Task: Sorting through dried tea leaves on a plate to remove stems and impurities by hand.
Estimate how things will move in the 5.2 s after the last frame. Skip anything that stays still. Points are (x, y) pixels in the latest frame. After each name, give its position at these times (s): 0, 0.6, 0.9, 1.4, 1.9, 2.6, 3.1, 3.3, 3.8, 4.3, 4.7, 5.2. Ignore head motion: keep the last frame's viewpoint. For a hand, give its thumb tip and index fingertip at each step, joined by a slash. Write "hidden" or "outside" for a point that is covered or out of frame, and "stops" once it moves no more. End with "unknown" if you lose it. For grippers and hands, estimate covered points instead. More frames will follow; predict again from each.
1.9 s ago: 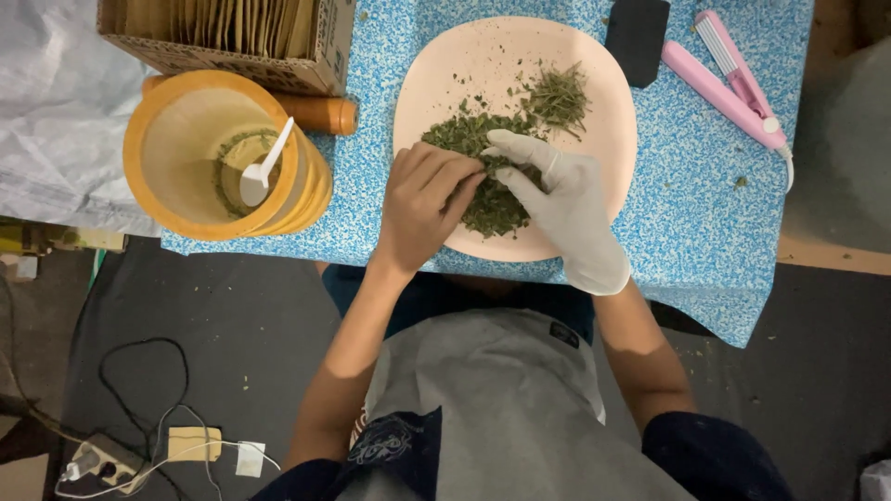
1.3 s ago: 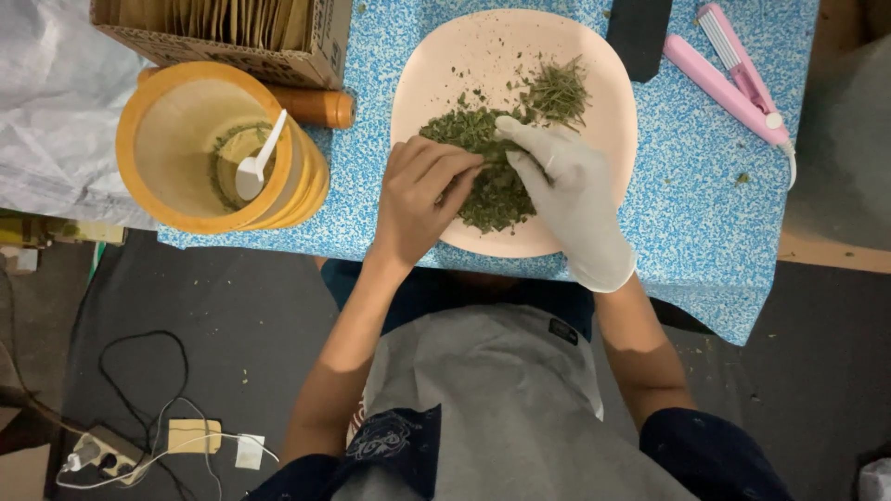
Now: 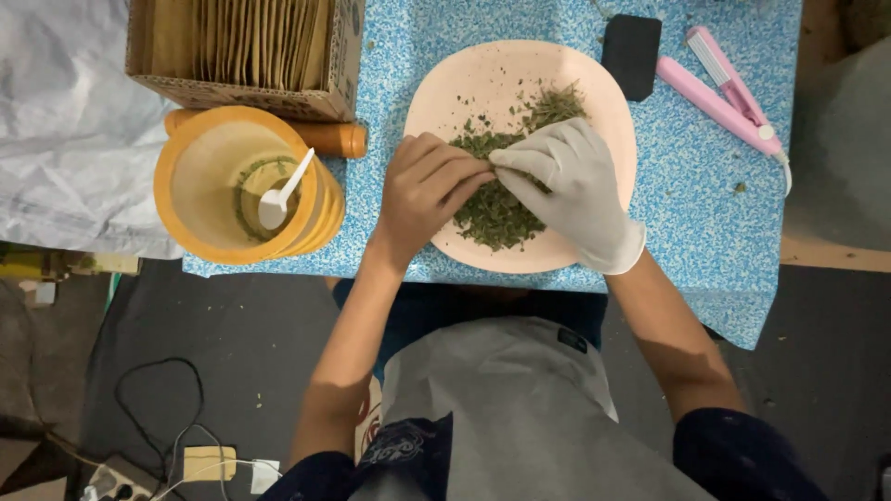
pale pink plate: (519, 156) (519, 156) (519, 156) (519, 156) (519, 156) (519, 156) (519, 156) (519, 156) (519, 156) (512, 157) (515, 131) (491, 89)
pile of dried tea leaves: (494, 195) (494, 195) (494, 195) (494, 195) (494, 195) (494, 195) (494, 195) (494, 195) (494, 195) (481, 193) (485, 167) (464, 131)
left hand: (493, 170)/(489, 172) (492, 174)/(470, 189) (492, 172)/(463, 194) (479, 177)/(481, 181) (485, 167)/(490, 171) (485, 165)/(487, 167) (485, 167)/(487, 169) (488, 165)/(484, 169) (481, 160)/(483, 159) (459, 152)/(476, 132) (466, 150)/(469, 126) (473, 26)/(466, 20)
right hand: (498, 164)/(500, 158) (497, 164)/(502, 164) (502, 164)/(507, 163) (482, 200)/(500, 199) (500, 173)/(511, 164) (524, 142)/(533, 143) (549, 118)/(548, 101) (489, 179)/(493, 165) (570, 117)/(572, 107) (478, 259)/(448, 159) (484, 252)/(464, 161) (468, 213)/(454, 112)

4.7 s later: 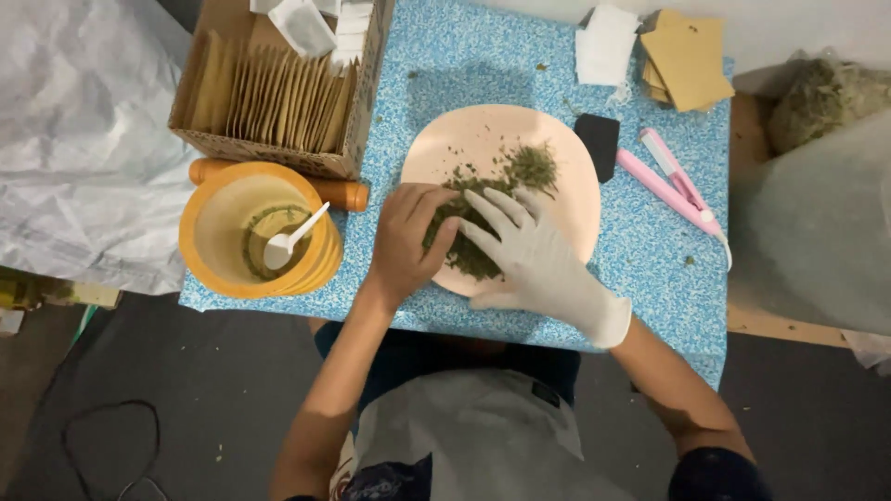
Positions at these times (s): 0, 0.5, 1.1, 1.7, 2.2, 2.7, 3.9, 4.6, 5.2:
pale pink plate: (500, 203) (481, 168) stops
pile of dried tea leaves: (473, 231) (458, 202) (463, 176) (461, 188) (468, 188) (473, 188) (486, 187) stops
left hand: (458, 217)/(462, 196) (469, 121)/(464, 115) (416, 126)/(450, 129) (436, 123)/(437, 135) (444, 163)/(454, 158) (466, 184)/(458, 171) (472, 156)/(474, 156) (483, 164)/(477, 167) (477, 167)/(472, 169)
right hand: (469, 306)/(455, 225) (456, 270)/(449, 184) (423, 214)/(414, 208) (457, 184)/(449, 173) (481, 173)/(469, 160) (488, 175)/(481, 161) (490, 164)/(490, 158) (490, 164)/(492, 158) (541, 120)/(544, 94)

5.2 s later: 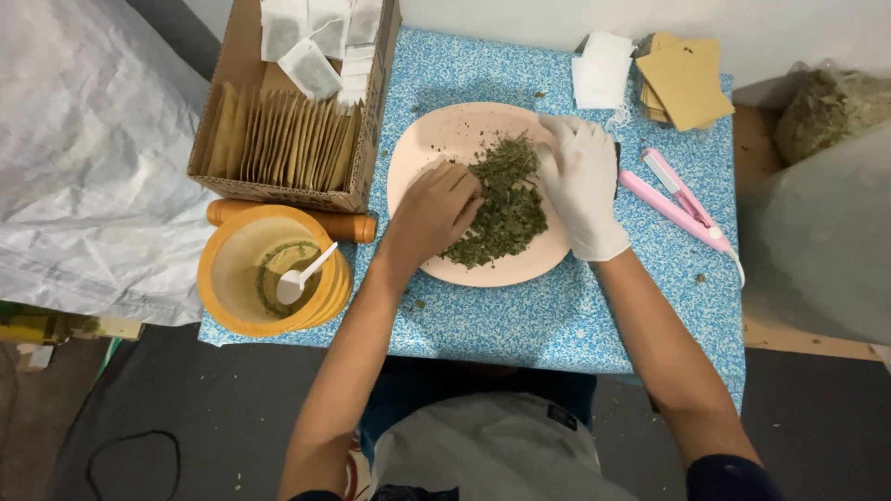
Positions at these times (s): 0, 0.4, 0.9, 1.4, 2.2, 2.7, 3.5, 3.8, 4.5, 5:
pile of dried tea leaves: (496, 223) (475, 223) (476, 222) (481, 226) (482, 225) (484, 222) (497, 218) stops
left hand: (479, 196)/(474, 199) (468, 187)/(476, 180) (470, 200)/(493, 168) (487, 197)/(497, 179) (492, 199)/(504, 178) (491, 194)/(499, 176) (494, 203)/(496, 195) (501, 201)/(505, 183) (502, 203)/(500, 183) (502, 200)/(503, 172)
right hand: (541, 147)/(542, 122) (471, 223)/(470, 206) (462, 233)/(472, 190) (467, 235)/(470, 195) (476, 232)/(488, 195) (496, 210)/(493, 188) (542, 175)/(521, 183) (542, 183)/(511, 184) (540, 190)/(510, 192) (535, 187)/(513, 186)

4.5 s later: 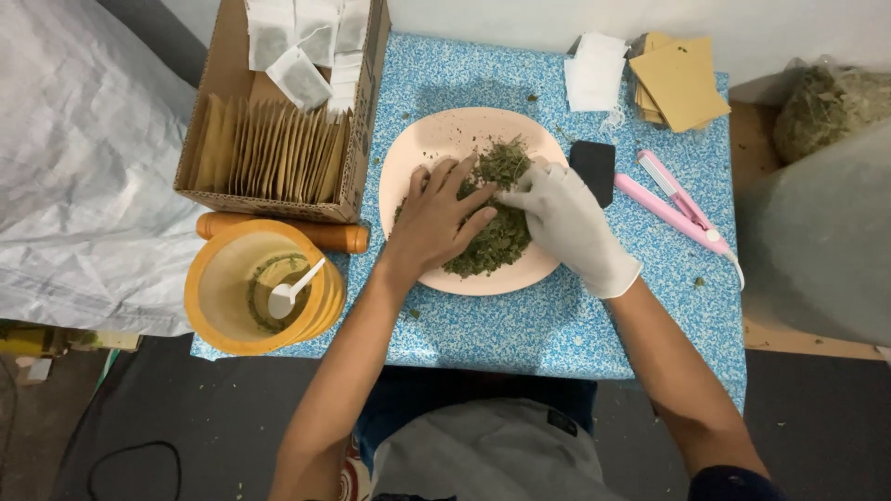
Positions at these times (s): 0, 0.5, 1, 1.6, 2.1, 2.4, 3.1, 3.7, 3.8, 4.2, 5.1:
left hand: (495, 211)/(493, 190) (494, 208)/(496, 179) (491, 206)/(489, 180) (495, 207)/(485, 191) (496, 209)/(482, 193) (490, 204)/(481, 189) (486, 195)/(475, 176) (501, 212)/(496, 190) (501, 212)/(501, 186) (503, 217)/(495, 199) (502, 210)/(496, 182)
right hand: (533, 196)/(504, 199) (529, 193)/(506, 193) (527, 204)/(502, 202) (528, 190)/(512, 184) (534, 188)/(505, 178) (531, 189)/(492, 174) (535, 182)/(488, 159) (546, 166)/(539, 155) (542, 165)/(545, 165) (543, 174)/(535, 167) (562, 175)/(524, 186)

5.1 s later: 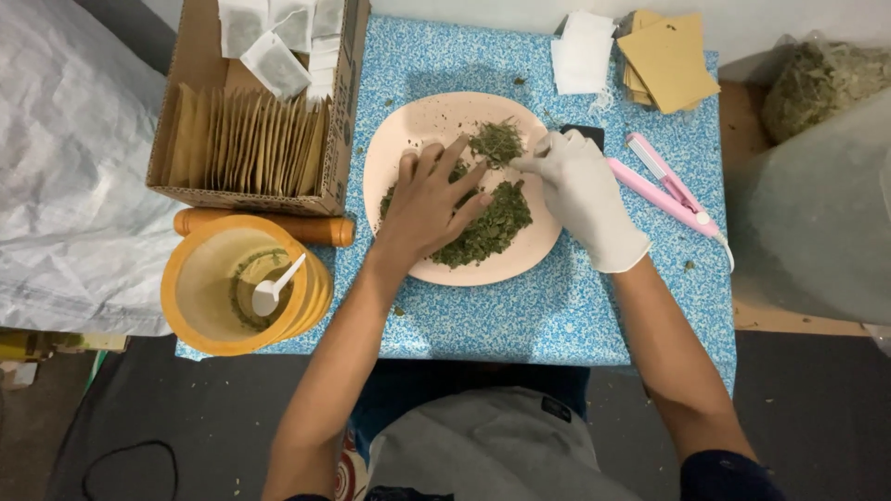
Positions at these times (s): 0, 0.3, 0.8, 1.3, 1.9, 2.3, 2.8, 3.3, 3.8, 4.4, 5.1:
pile of dried tea leaves: (476, 223) (476, 221) (469, 220) (472, 221) (470, 221) (465, 221) (447, 219) (456, 222) stops
left hand: (491, 198)/(484, 168) (491, 194)/(483, 164) (469, 194)/(469, 183) (476, 198)/(468, 193) (476, 200)/(469, 192) (458, 187)/(452, 187) (449, 183)/(437, 194) (448, 208)/(453, 209) (465, 205)/(468, 203) (467, 198)/(470, 200) (466, 188)/(469, 192)
right hand: (552, 160)/(514, 172) (533, 166)/(502, 162) (524, 176)/(491, 166) (526, 176)/(497, 171) (520, 172)/(504, 173) (520, 177)/(505, 178) (461, 233)/(469, 219) (476, 210)/(477, 204) (480, 200)/(482, 197) (486, 197)/(487, 197) (479, 202)/(480, 205)

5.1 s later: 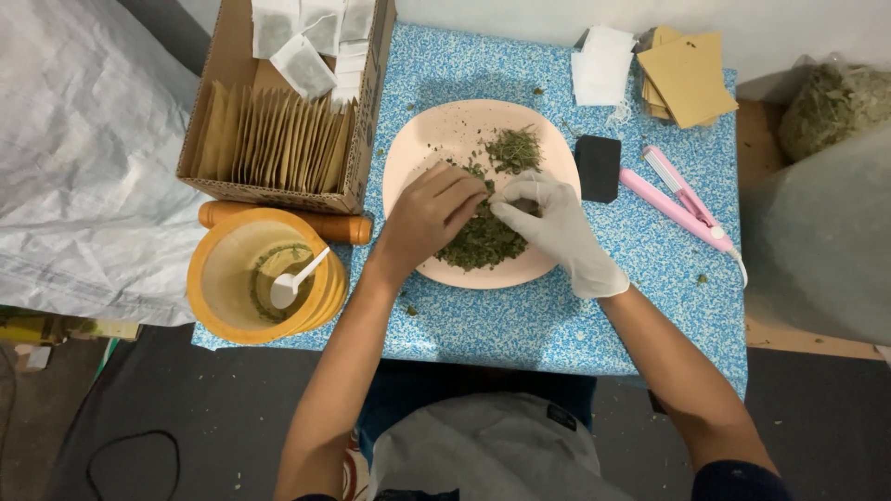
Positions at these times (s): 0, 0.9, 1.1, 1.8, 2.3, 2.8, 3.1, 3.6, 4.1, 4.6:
left hand: (484, 192)/(487, 196) (489, 194)/(489, 198) (484, 191)/(487, 195) (490, 199)/(490, 202) (479, 187)/(476, 168) (458, 181)/(469, 171) (445, 186)/(464, 169) (447, 187)/(465, 177) (467, 208)/(470, 206) (468, 196)/(470, 201)
right hand: (496, 206)/(496, 210) (498, 192)/(502, 192) (506, 172)/(514, 181) (495, 198)/(501, 195) (526, 136)/(527, 135) (536, 145)/(533, 141) (480, 221)/(486, 211) (467, 233)/(473, 220) (480, 216)/(482, 209) (487, 209)/(486, 199)

